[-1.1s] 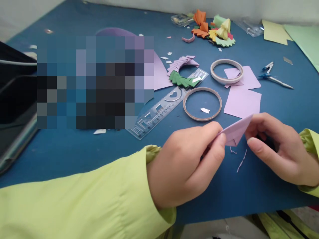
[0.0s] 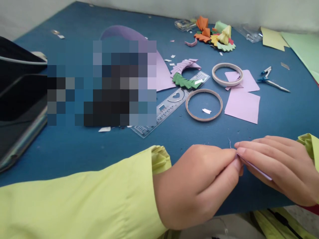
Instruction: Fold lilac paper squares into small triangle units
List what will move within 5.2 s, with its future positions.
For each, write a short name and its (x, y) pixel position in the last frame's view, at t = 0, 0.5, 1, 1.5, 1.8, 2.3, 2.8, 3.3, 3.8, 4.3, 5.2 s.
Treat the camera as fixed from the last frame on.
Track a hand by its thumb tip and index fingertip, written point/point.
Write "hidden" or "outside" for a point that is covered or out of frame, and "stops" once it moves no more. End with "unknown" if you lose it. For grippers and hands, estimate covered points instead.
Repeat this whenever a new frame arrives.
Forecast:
folded lilac paper triangle: (252, 165) (243, 157) (243, 145) (248, 147) (250, 147) (246, 151) (246, 148) (243, 143) (241, 138) (247, 149) (240, 142)
left hand: (237, 161)/(233, 190) (237, 160)/(236, 178) (232, 145)/(243, 151) (240, 154)/(248, 152) (238, 149)/(245, 151) (241, 152)/(246, 161) (240, 150)/(239, 163) (237, 144)/(232, 159) (236, 136)/(229, 148) (236, 147)/(233, 163) (229, 149)/(223, 159)
right hand: (250, 173)/(234, 160) (249, 178)/(235, 149) (251, 145)/(247, 146) (254, 146)/(241, 141) (254, 148)/(242, 144) (250, 154)/(245, 160) (237, 156)/(242, 165) (239, 147)/(251, 158) (241, 149)/(260, 161) (241, 156)/(249, 164) (244, 147)/(248, 154)

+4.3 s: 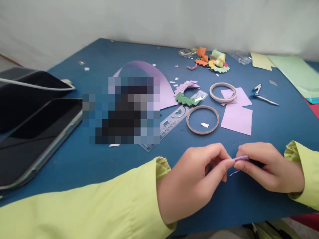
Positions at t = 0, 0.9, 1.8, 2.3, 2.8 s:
folded lilac paper triangle: (241, 159) (235, 152) (224, 92) stops
lilac paper square: (237, 119) (237, 119) (238, 117) (239, 115) (232, 160)
left hand: (231, 157)/(229, 172) (224, 159)/(220, 169) (220, 152)/(220, 152) (219, 150)/(221, 150) (214, 155)/(218, 155)
right hand: (236, 165)/(244, 172) (238, 157)/(243, 164) (241, 130)/(238, 105) (243, 120)/(239, 108) (241, 174)/(230, 154)

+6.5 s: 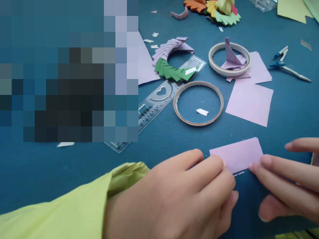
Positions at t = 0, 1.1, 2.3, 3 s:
lilac paper square: (236, 157) (249, 185) (241, 162) (239, 161)
right hand: (263, 196)/(247, 191) (265, 212)/(259, 209) (254, 154)/(262, 155) (256, 174)/(247, 162)

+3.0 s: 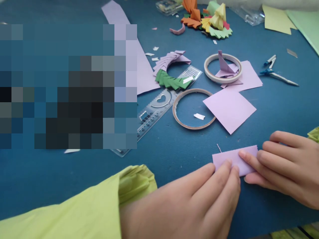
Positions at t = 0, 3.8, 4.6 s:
lilac paper square: (236, 162) (242, 175) (239, 172)
right hand: (251, 174)/(242, 162) (264, 170)/(246, 162) (255, 150)/(251, 149)

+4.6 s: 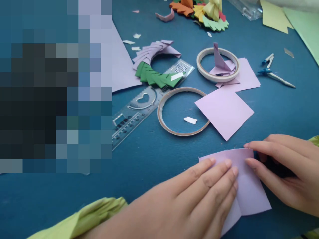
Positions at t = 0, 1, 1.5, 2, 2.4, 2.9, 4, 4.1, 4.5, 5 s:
left hand: (221, 224)/(240, 194) (209, 217)/(229, 189) (217, 217)/(233, 186) (218, 221)/(231, 192) (219, 219)/(232, 193) (214, 175)/(193, 195) (223, 230)/(234, 203) (220, 232)/(235, 205) (208, 234)/(238, 199) (212, 229)/(235, 198)
right hand: (254, 160)/(249, 158) (254, 186)/(230, 173) (256, 191)/(232, 176) (241, 192)/(228, 165) (247, 198)/(247, 181) (248, 192)/(265, 194) (242, 185)/(250, 181) (242, 185)/(244, 177) (247, 177)/(242, 165) (257, 169)/(237, 159)

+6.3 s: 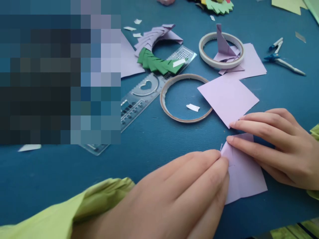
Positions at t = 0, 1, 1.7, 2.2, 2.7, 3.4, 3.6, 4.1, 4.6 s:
lilac paper square: (239, 169) (239, 169) (237, 170) (238, 172) (238, 171) (236, 172) (237, 172) (234, 170) (240, 162)
left hand: (211, 199)/(231, 184) (222, 214)/(228, 188) (221, 210)/(226, 190) (219, 216)/(225, 193) (217, 211)/(226, 189) (212, 211)/(225, 185) (212, 212)/(227, 183) (215, 205)/(217, 195) (208, 182)/(228, 166)
right hand: (255, 152)/(231, 143) (257, 155)/(233, 145) (271, 188)/(242, 182) (261, 173)/(233, 157) (258, 170)/(232, 156) (248, 158)/(227, 144) (247, 159)/(228, 144) (247, 158)/(227, 143) (243, 158)/(253, 136)

